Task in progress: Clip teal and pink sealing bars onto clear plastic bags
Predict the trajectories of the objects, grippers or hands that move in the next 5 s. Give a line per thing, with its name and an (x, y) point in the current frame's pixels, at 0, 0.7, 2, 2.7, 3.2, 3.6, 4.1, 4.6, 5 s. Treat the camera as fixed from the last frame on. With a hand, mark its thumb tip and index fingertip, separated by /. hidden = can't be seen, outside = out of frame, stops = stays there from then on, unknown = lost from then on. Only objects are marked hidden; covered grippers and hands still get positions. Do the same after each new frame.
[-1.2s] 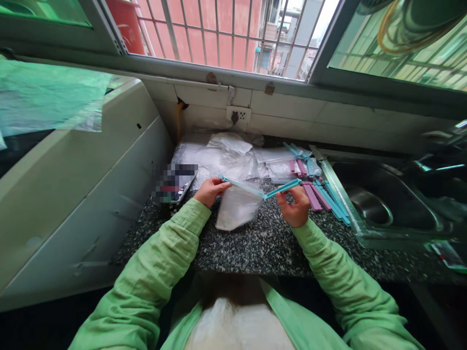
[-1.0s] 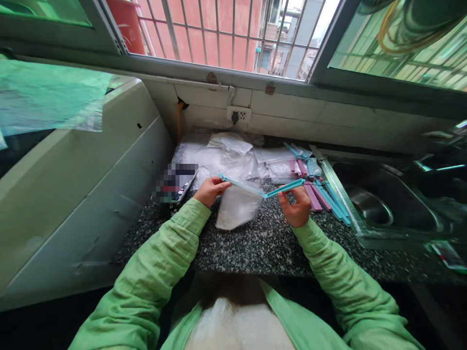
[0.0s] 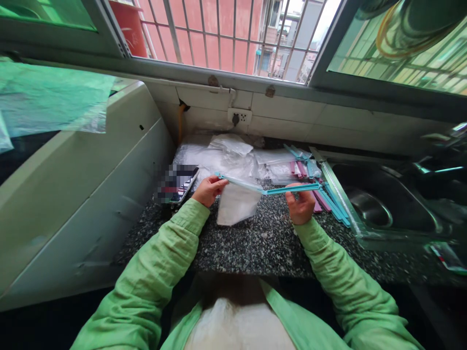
teal sealing clip: (264, 193) (264, 191) (267, 198) (268, 198) (274, 191) (279, 191) (274, 189) stops
small clear plastic bag: (239, 201) (239, 200) (240, 206) (242, 206) (248, 194) (248, 158) (245, 124) (235, 142) (237, 143)
left hand: (230, 181)/(224, 184) (229, 180)/(222, 183) (234, 186)/(230, 186) (237, 185)/(230, 188) (246, 176)/(239, 179) (249, 131)/(242, 135) (231, 110)/(229, 112) (221, 136)/(220, 134) (221, 131)/(221, 131)
right hand: (287, 191)/(285, 189) (287, 192)/(285, 190) (265, 199)/(266, 197) (266, 198)/(266, 196) (272, 191)/(272, 189) stops

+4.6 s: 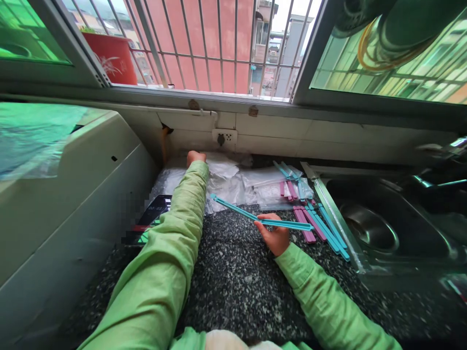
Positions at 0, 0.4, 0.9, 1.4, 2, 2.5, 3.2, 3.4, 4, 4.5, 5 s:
teal sealing clip: (258, 220) (258, 219) (261, 219) (253, 225) (251, 228) (250, 229) (250, 228) (250, 230) (247, 233) (242, 232) (237, 228)
right hand: (257, 220)/(256, 219) (258, 219)/(257, 218) (259, 218)/(260, 216) (252, 225)/(253, 223) (250, 228)/(251, 226) (249, 231)/(249, 226) (263, 229)/(261, 224) (262, 230)/(261, 225) (257, 233)/(257, 231) (253, 236)/(252, 232) (250, 237)/(247, 232)

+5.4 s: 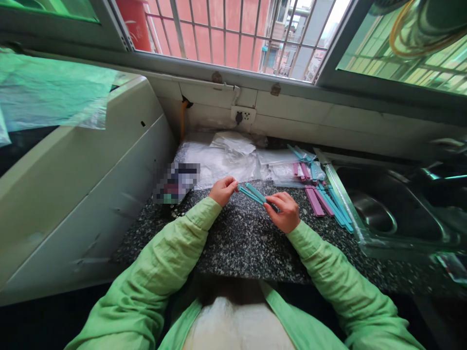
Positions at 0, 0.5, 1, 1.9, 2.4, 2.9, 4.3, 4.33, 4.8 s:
teal sealing clip: (255, 195) (255, 197) (254, 197) (253, 193) (252, 195) (252, 194) (266, 200) (269, 199) (337, 200)
left hand: (238, 182)/(237, 190) (239, 184)/(238, 191) (239, 184)/(238, 191) (249, 185)/(239, 192) (248, 186)/(240, 190) (247, 187)/(240, 190) (255, 185)/(246, 193) (257, 185)/(248, 193) (305, 197)/(298, 192)
right hand: (266, 203)/(263, 199) (263, 204)/(261, 201) (262, 204)/(261, 202) (263, 203)/(261, 201) (261, 204)/(261, 202) (263, 203)/(264, 205) (273, 208)/(276, 208) (276, 209)/(278, 208) (342, 208)/(341, 208)

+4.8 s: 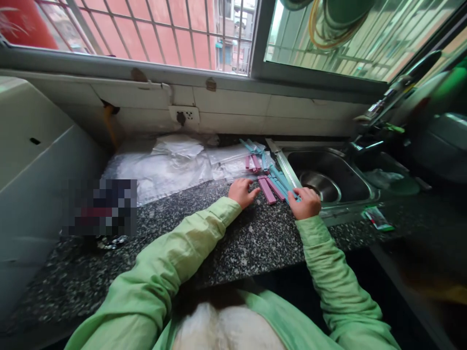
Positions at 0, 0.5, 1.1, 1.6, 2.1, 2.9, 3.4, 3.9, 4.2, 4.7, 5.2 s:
teal sealing clip: (250, 149) (250, 149) (250, 149) (250, 149) (247, 145) (239, 143) (218, 165) (193, 195) (190, 202) (188, 202) (196, 206)
long clear plastic bag: hidden hidden hidden hidden hidden (234, 163) (212, 179) (193, 204) (189, 209) (187, 209) (191, 213)
left hand: (258, 188)/(252, 184) (267, 194)/(260, 191) (266, 193)/(261, 188) (245, 148)/(241, 148) (246, 145)/(239, 145) (241, 137)/(232, 142) (217, 159)/(210, 162) (188, 190)/(183, 193) (182, 196)/(182, 197) (179, 197)/(182, 196) (190, 204)/(189, 206)
right hand: (289, 191)/(290, 191) (299, 193)/(299, 192) (292, 192)/(294, 192) (255, 155)/(258, 154) (249, 150)/(252, 149) (246, 153)/(249, 152) (229, 180)/(232, 181) (210, 209)/(213, 210) (210, 213)/(213, 214) (208, 215)/(211, 215) (199, 217)/(204, 211)

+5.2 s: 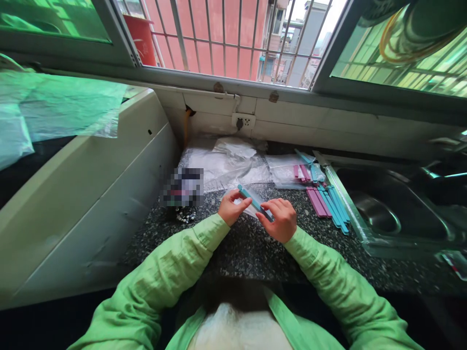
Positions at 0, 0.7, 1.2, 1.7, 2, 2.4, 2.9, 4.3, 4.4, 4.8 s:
long clear plastic bag: (250, 207) (252, 211) (242, 239) (239, 244) (238, 249) stops
left hand: (252, 199)/(248, 200) (259, 214)/(253, 203) (256, 225)/(255, 226) (253, 200)/(246, 205) (248, 189)/(240, 203) (248, 188)/(241, 204) (247, 188)/(241, 203) (247, 191)/(244, 203) (249, 198)/(245, 203) (252, 205)/(246, 206)
right hand: (257, 212)/(261, 208) (266, 207)/(268, 208) (268, 205)/(270, 206) (261, 212)/(264, 212) stops

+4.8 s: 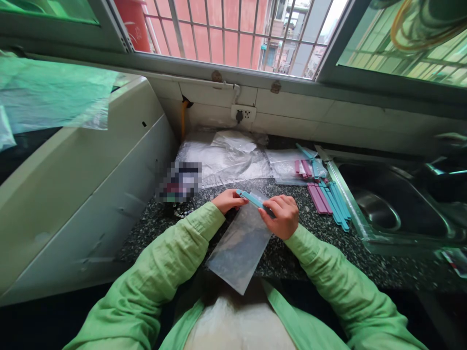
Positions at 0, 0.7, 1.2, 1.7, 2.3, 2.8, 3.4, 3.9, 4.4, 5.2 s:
teal sealing clip: (253, 199) (254, 198) (258, 198) (262, 201) (263, 201) (264, 198) (264, 195) (263, 192) (265, 195) (274, 198)
long clear plastic bag: (240, 245) (238, 241) (236, 234) (235, 230) (236, 226) (235, 224) (235, 220) (234, 218) (235, 223) (240, 223)
left hand: (252, 202)/(245, 203) (248, 196)/(242, 198) (243, 190)/(235, 193) (238, 187)/(232, 190) (234, 184)/(228, 188) (231, 181)/(224, 185) (228, 179)/(222, 182) (226, 178)/(220, 181) (231, 181)/(224, 185) (237, 183)/(231, 187)
right hand: (260, 208)/(263, 207) (261, 206)/(264, 203) (268, 202)/(270, 201) (272, 201)/(274, 201) (276, 199)/(278, 201) (282, 198)/(282, 196) (287, 197)/(286, 196) (290, 194)/(289, 192) (289, 196)/(287, 193) (270, 201)/(271, 196)

